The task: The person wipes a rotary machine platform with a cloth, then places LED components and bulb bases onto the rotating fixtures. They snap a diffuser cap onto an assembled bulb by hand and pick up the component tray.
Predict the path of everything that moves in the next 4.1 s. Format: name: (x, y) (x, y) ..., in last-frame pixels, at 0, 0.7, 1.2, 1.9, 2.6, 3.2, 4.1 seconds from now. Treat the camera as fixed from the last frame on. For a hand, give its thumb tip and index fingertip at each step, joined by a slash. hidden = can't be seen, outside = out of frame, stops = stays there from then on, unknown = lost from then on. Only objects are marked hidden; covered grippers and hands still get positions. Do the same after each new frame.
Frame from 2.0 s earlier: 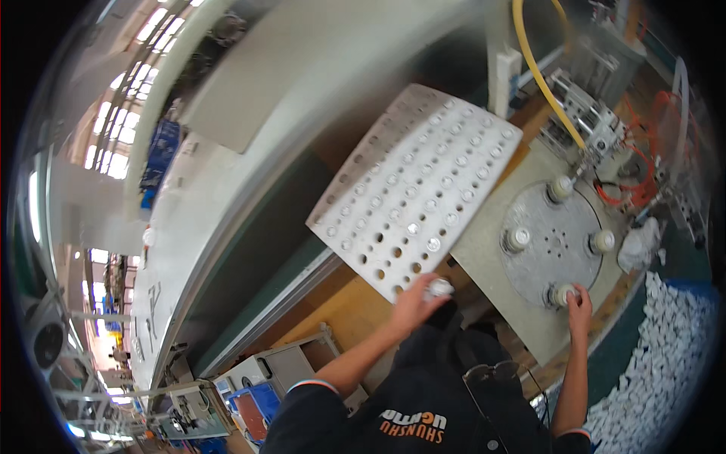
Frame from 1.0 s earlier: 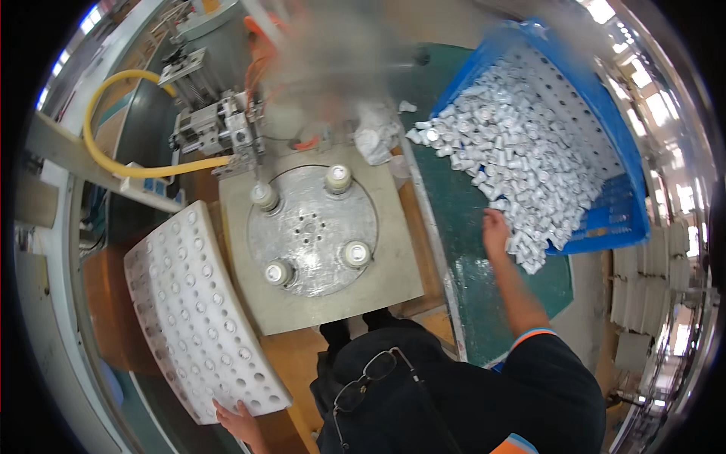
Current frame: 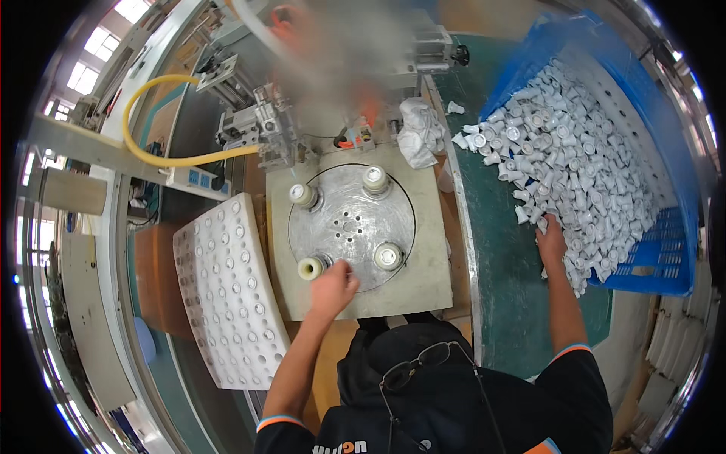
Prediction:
white LED bulb body: (375, 176) (375, 176) (375, 176) (395, 257) (273, 402) outside outside
white LED bulb body: (346, 272) (294, 328) (260, 363) (260, 363) (260, 363) hidden hidden
white LED bulb body: (388, 257) (295, 337) hidden hidden hidden hidden hidden
white LED bulb body: (298, 193) (298, 193) (298, 193) (378, 179) (276, 357) hidden hidden
left hand: (353, 279)/(346, 267) (304, 336)/(285, 333) (279, 380)/(253, 369) (400, 267)/(388, 247) (273, 398)/(266, 387) outside outside
right hand: (539, 231)/(547, 219) (547, 220)/(552, 205) (523, 232)/(525, 222) (383, 182)/(381, 165) (286, 360)/(273, 350) (332, 426)/(318, 430) outside

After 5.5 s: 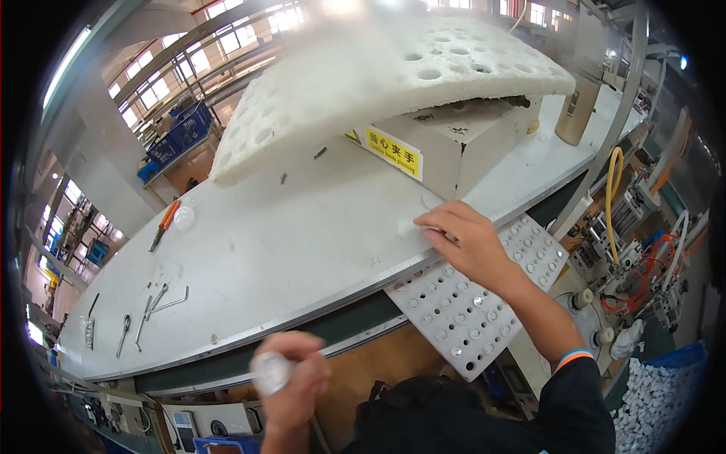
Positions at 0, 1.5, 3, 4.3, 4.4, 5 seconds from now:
round diffuser cap: (408, 228) (403, 226) (523, 379) (488, 355) (483, 351) (458, 357)
white LED bulb body: (270, 372) (382, 363) (488, 375) (455, 354) (445, 356) (418, 362)
left hand: (302, 366)/(303, 357) (408, 362)/(407, 356) (509, 380)/(505, 379) (480, 357)/(473, 361) (470, 358)/(463, 361) (446, 356)/(444, 352)
right hand: (432, 236)/(421, 223) (413, 234)/(423, 220) (525, 381)/(530, 372) (505, 365)/(507, 355) (491, 366)/(497, 351) (472, 349)/(457, 354)

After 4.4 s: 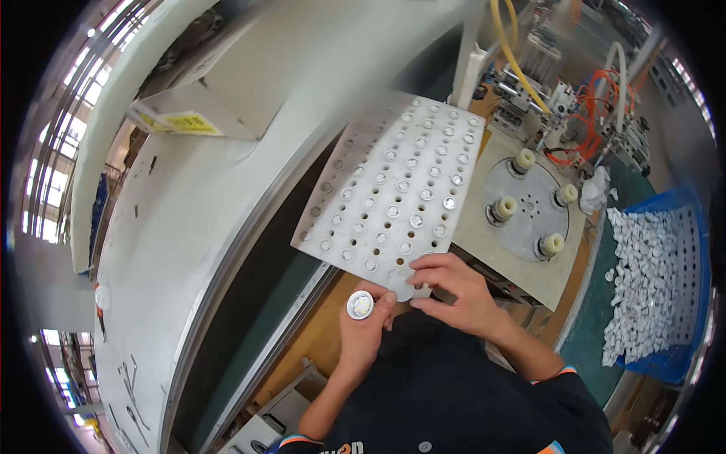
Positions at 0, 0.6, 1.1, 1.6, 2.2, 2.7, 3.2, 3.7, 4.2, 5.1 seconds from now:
round diffuser cap: (402, 284) (371, 303) (344, 308) (404, 253) (508, 284) (493, 294) (464, 280) (384, 302) (286, 354) (257, 373)
white LED bulb body: (361, 304) (330, 326) (305, 322) (306, 320) (411, 291) (450, 290) (429, 287) (330, 319) (265, 377) (265, 374)
left hand: (393, 295)/(386, 301) (357, 308)/(356, 302) (332, 309)/(332, 314) (334, 304)/(336, 302) (442, 292)/(439, 289) (475, 293)/(470, 290) (455, 287)/(451, 279) (348, 304)/(347, 304) (267, 361)/(264, 361) (278, 371)/(279, 361)
right hand: (420, 298)/(418, 279) (383, 288)/(372, 298) (354, 289)/(344, 304) (422, 252)/(404, 247) (522, 286)/(504, 277) (498, 301)/(497, 288) (461, 296)/(466, 275) (388, 318)/(383, 301) (297, 363)/(284, 351) (270, 385)/(252, 372)

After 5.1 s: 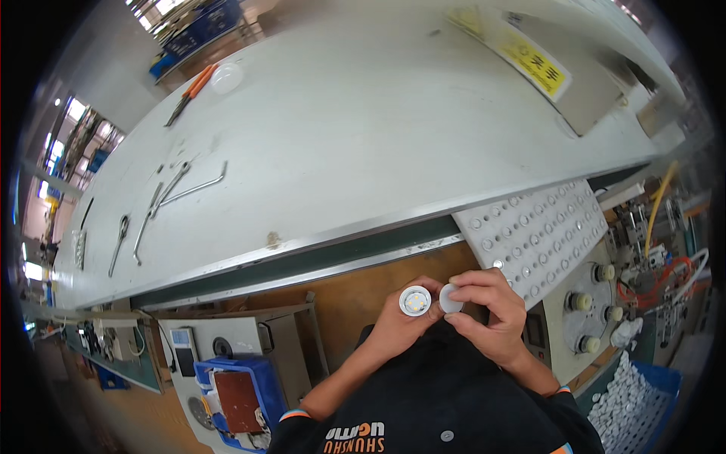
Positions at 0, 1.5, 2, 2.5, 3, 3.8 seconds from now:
round diffuser cap: (450, 299) (492, 331) (492, 335) (487, 336) (474, 326) (476, 333)
white LED bulb body: (415, 301) (485, 332) (486, 335) (480, 336) (474, 327) (475, 334)
left hand: (446, 306)/(443, 297) (502, 339)/(510, 320) (503, 342)/(511, 323) (503, 341)/(509, 328) (502, 327)/(506, 318) (485, 340)/(492, 330)
right hand: (447, 317)/(456, 295) (500, 346)/(514, 332) (500, 350)/(511, 336) (504, 354)/(513, 341) (510, 353)/(521, 336) (492, 335)/(501, 303)

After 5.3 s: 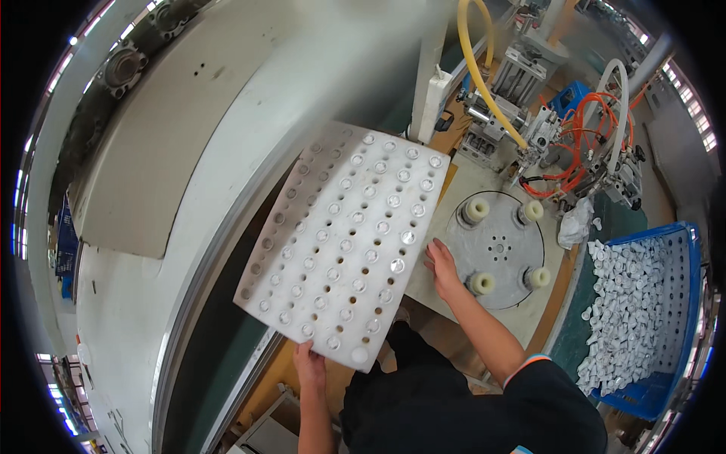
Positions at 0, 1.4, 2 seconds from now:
white perforated foam tray: (343, 241) (386, 384) outside
left hand: (309, 340)/(307, 327) (224, 378)/(237, 359) outside
right hand: (433, 244)/(430, 241) (459, 435)/(468, 416) outside

